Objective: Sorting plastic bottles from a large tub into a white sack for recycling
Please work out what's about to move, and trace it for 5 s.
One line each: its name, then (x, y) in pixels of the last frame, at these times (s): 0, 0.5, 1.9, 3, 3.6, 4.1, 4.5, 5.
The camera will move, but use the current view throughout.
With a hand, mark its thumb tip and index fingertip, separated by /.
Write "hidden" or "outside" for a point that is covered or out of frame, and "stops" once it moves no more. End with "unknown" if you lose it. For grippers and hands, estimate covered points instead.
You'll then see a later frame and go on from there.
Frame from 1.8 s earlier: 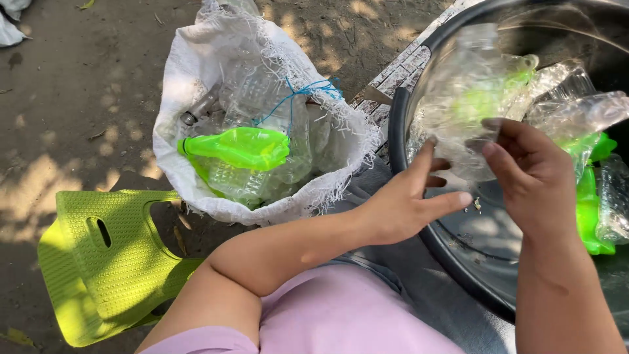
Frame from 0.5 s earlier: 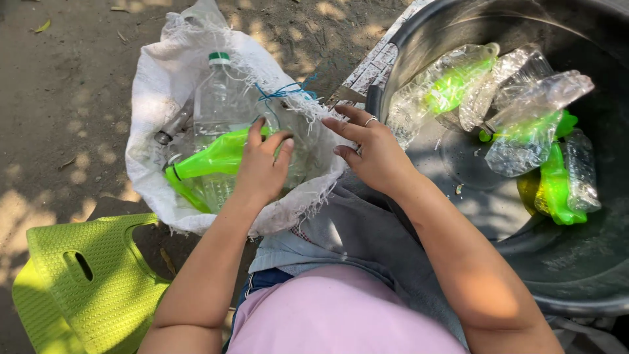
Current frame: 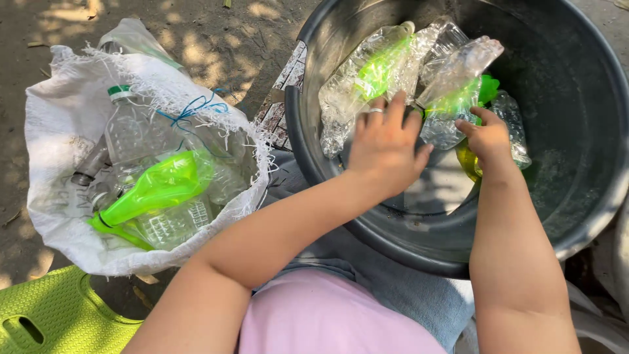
white woven sack: (143, 162) (143, 162) (188, 175) (160, 186) stops
clear bottle with blue neck: (462, 71) (460, 85) (92, 166) (99, 150) stops
crushed clear bottle: (447, 123) (444, 121) (118, 217) (96, 221) hidden hidden hidden hidden
ribbed clear bottle: (511, 128) (511, 128) (511, 128) (511, 128) (511, 128) (450, 167) (422, 166) (412, 131)
wide clear bottle: hidden hidden hidden hidden hidden (480, 163) (440, 194) (483, 150)
green bottle with black ring: (448, 156) (448, 156) hidden hidden (483, 155) (429, 182) (396, 192) (338, 198)
left hand: (420, 147)/(406, 120) (421, 128)/(419, 125) (99, 232)/(90, 214) (277, 191)/(223, 138) (422, 192)/(420, 166) (402, 183)/(402, 168) (415, 179)/(402, 172) (403, 171)/(396, 159)
right hand: (458, 124)/(472, 106) (458, 127)/(464, 120) (114, 199)/(146, 160) (444, 121)/(450, 91) (485, 157)/(502, 154) (466, 171)/(483, 170) (444, 195)/(457, 200) (492, 151)/(498, 143)

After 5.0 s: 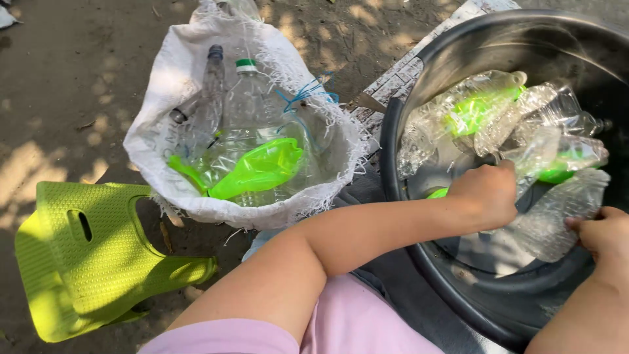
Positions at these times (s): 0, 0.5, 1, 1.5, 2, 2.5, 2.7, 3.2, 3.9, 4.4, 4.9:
white woven sack: (244, 128) (244, 128) (244, 128) (267, 125) (289, 124) (287, 119) (289, 118) (291, 121) (287, 124) (289, 121) (284, 123)
ribbed clear bottle: (531, 162) (235, 115) (259, 132) stops
wide clear bottle: (560, 214) (332, 125) (205, 116) (200, 112) stops
green bottle with black ring: (439, 194) (439, 194) (439, 194) (477, 196) (416, 93) (207, 129) (186, 139) (189, 153) (168, 155) (196, 161) (225, 167)
left hand: (499, 199)/(494, 184) (230, 158)/(211, 114) (248, 145)/(212, 100) (232, 156)/(202, 126) (180, 171)/(171, 139) (169, 173)/(159, 133) (171, 174)/(161, 134) (169, 175)/(162, 133) (162, 173)/(152, 131) (163, 169)/(157, 125) (187, 156)/(169, 125)
right hand: (568, 219)/(578, 214) (364, 135)/(364, 103) (475, 112)/(485, 91) (479, 190)/(495, 196) (455, 94)/(461, 79) (221, 134)/(242, 100) (197, 117)/(228, 89) (180, 136)/(183, 121) (173, 151)/(163, 129) (217, 157)/(203, 152) (276, 151)/(272, 101)

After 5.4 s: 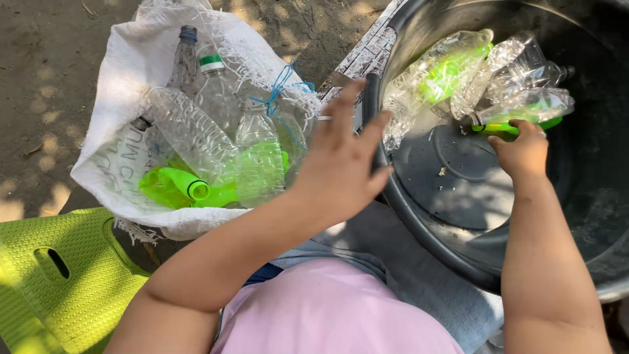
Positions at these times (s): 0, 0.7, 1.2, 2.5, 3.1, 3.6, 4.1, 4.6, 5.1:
small clear bottle: (396, 118) (396, 118) hidden (448, 78) (481, 112) (194, 159) (180, 176) (170, 189) (170, 189)
large clear bottle with white neck: (437, 67) (437, 67) (458, 66) (467, 171) (467, 171) (467, 171) (467, 171) (443, 152) (456, 128)
crushed green bottle: (447, 74) (447, 74) (457, 82) (490, 155) stops
flattened green bottle: (516, 125) (534, 161) (531, 234) stops
clear bottle with black ring: (521, 106) (516, 147) (491, 187) (508, 211) (523, 216) stops
clear bottle with green cap: (531, 71) (531, 71) (516, 86) (565, 149) stops
left hand: (387, 167)/(385, 112) (412, 185)/(408, 175) (440, 91)/(436, 59) (427, 97)/(438, 72) (484, 114)/(479, 108) (212, 220)/(197, 192) (238, 194)/(216, 166) (471, 204)/(458, 181) (519, 217)/(533, 184)
right hand: (493, 140)/(513, 124) (487, 151)/(485, 142) (510, 94)/(537, 73) (509, 197)/(510, 176) (495, 170)/(519, 123) (271, 198)/(229, 158) (500, 134)/(518, 94) (453, 177)/(479, 164) (481, 156)/(484, 154)

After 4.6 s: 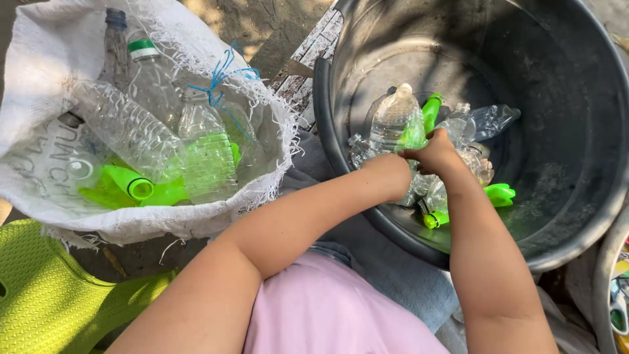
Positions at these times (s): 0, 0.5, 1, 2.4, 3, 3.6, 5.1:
white woven sack: (147, 128) (147, 128) (191, 117) (166, 119) (145, 116) (179, 131) (190, 128)
large clear bottle with white neck: (395, 128) (409, 104) (319, 21) (87, 130) (116, 101) stops
left hand: (417, 177)/(405, 155) (446, 183)/(458, 149) (79, 108)/(3, 76) (11, 84)/(3, 72) outside (31, 188)/(3, 149) (171, 159)/(121, 123)
right hand: (403, 152)/(429, 139) (433, 132)/(437, 130) (354, 58)/outside (97, 129)/(103, 93) (224, 92)/(235, 42) (319, 38)/(315, 24) (281, 47)/(267, 40)

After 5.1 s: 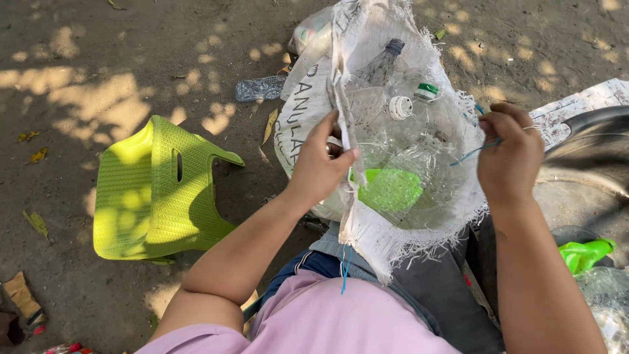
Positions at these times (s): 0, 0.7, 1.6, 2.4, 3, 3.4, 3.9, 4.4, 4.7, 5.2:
white woven sack: (383, 143) (377, 147) (389, 148) (371, 132) (357, 129) (385, 138) (373, 145) (455, 151) stops
crushed green bottle: (585, 254) (585, 254) (585, 254) (585, 254) (585, 254) (585, 254) (585, 254) (585, 254) (581, 267) (542, 249)
clear bottle with black ring: (579, 330) (579, 330) (579, 330) (579, 330) (579, 330) (579, 330) (579, 330) (579, 330) (566, 330) (540, 312)
flattened clear bottle: (576, 287) (576, 287) (576, 287) (576, 287) (576, 287) (576, 287) (576, 287) (576, 287) (576, 287) (561, 275)
left hand: (354, 155)/(337, 110) (361, 149)/(346, 117) (428, 134)/(431, 101) (373, 119)/(372, 123) (450, 132)/(445, 116) (451, 110)/(452, 109) (342, 132)/(351, 132) (598, 178)/outside (548, 269)/(546, 251) (537, 290)/(521, 243)
right hand: (490, 126)/(484, 115) (491, 142)/(479, 110) outside outside (618, 299)/(624, 282) (620, 299)/(628, 280) (598, 294)/(607, 275) outside (619, 337)/(627, 329) (562, 310)/(582, 318)

